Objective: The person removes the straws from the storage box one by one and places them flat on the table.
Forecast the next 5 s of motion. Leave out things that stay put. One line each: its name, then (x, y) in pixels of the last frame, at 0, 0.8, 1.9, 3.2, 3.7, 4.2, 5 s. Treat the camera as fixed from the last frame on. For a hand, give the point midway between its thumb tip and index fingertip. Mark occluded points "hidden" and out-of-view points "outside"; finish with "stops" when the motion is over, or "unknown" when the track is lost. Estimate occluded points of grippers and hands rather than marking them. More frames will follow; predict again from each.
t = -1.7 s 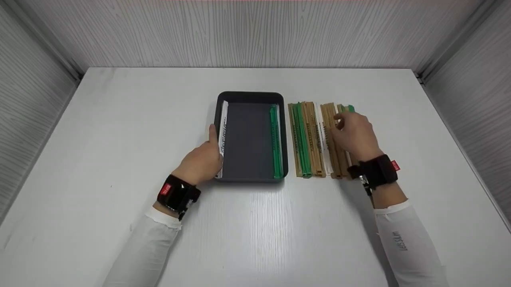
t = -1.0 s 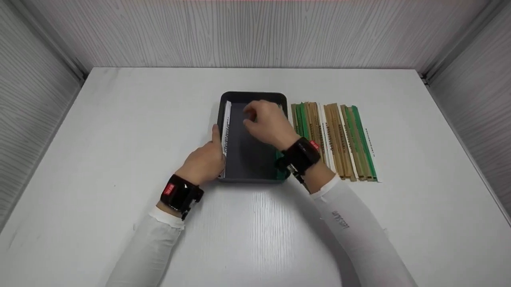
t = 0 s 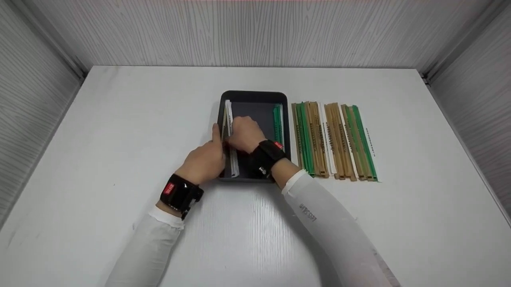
white paper-wrapped straw: (232, 138) (246, 130) (338, 121) (335, 142) stops
right hand: (225, 134) (241, 121) (333, 112) (330, 131) (330, 130) (297, 114) (234, 135)

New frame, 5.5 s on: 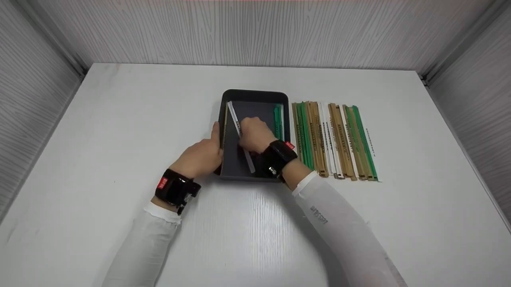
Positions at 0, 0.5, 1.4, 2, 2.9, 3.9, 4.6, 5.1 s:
white paper-wrapped straw: (241, 137) (249, 123) (342, 113) (362, 135) (361, 142) hidden (360, 142) (360, 142)
right hand: (241, 137) (245, 123) (337, 114) (357, 132) (356, 136) (321, 109) (236, 116) (225, 132)

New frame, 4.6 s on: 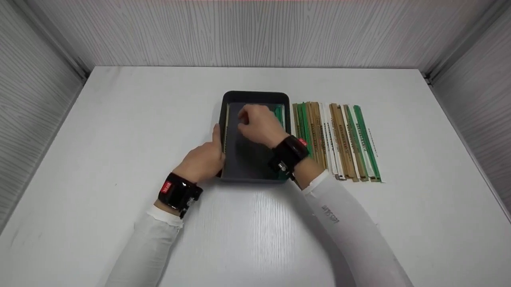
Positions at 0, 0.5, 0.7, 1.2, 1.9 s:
brown paper-wrapped straw: (226, 140) (227, 138) (229, 141) (241, 140) (276, 118)
right hand: (236, 118) (225, 133) (227, 135) (237, 135) (271, 106)

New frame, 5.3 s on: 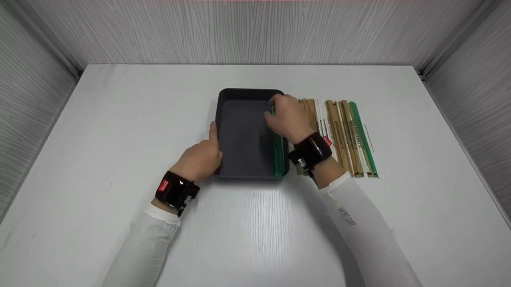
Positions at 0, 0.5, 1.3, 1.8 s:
green wrapped straw: (275, 145) (273, 145) (261, 142) (252, 129)
right hand: (265, 105) (260, 122) (250, 127) (244, 112)

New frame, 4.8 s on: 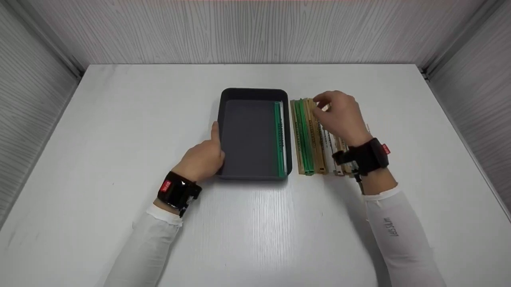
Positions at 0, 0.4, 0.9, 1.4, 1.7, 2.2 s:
green wrapped straw: (279, 139) (279, 139) (279, 150) (269, 141) (266, 140) (262, 132)
right hand: (310, 101) (268, 100) (262, 111) (260, 118) (258, 127) (256, 122)

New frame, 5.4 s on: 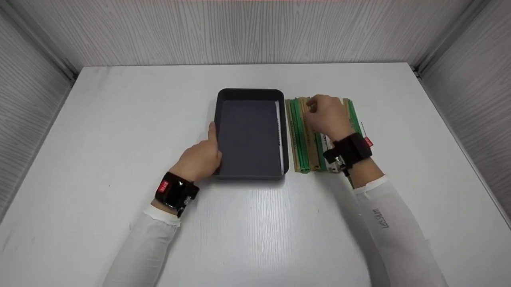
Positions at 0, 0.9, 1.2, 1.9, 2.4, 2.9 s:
white paper-wrapped straw: (280, 137) (278, 139) (265, 141) (262, 140) (265, 124) (304, 102)
right hand: (303, 105) (252, 106) (254, 111) (252, 126) (255, 103) (301, 78)

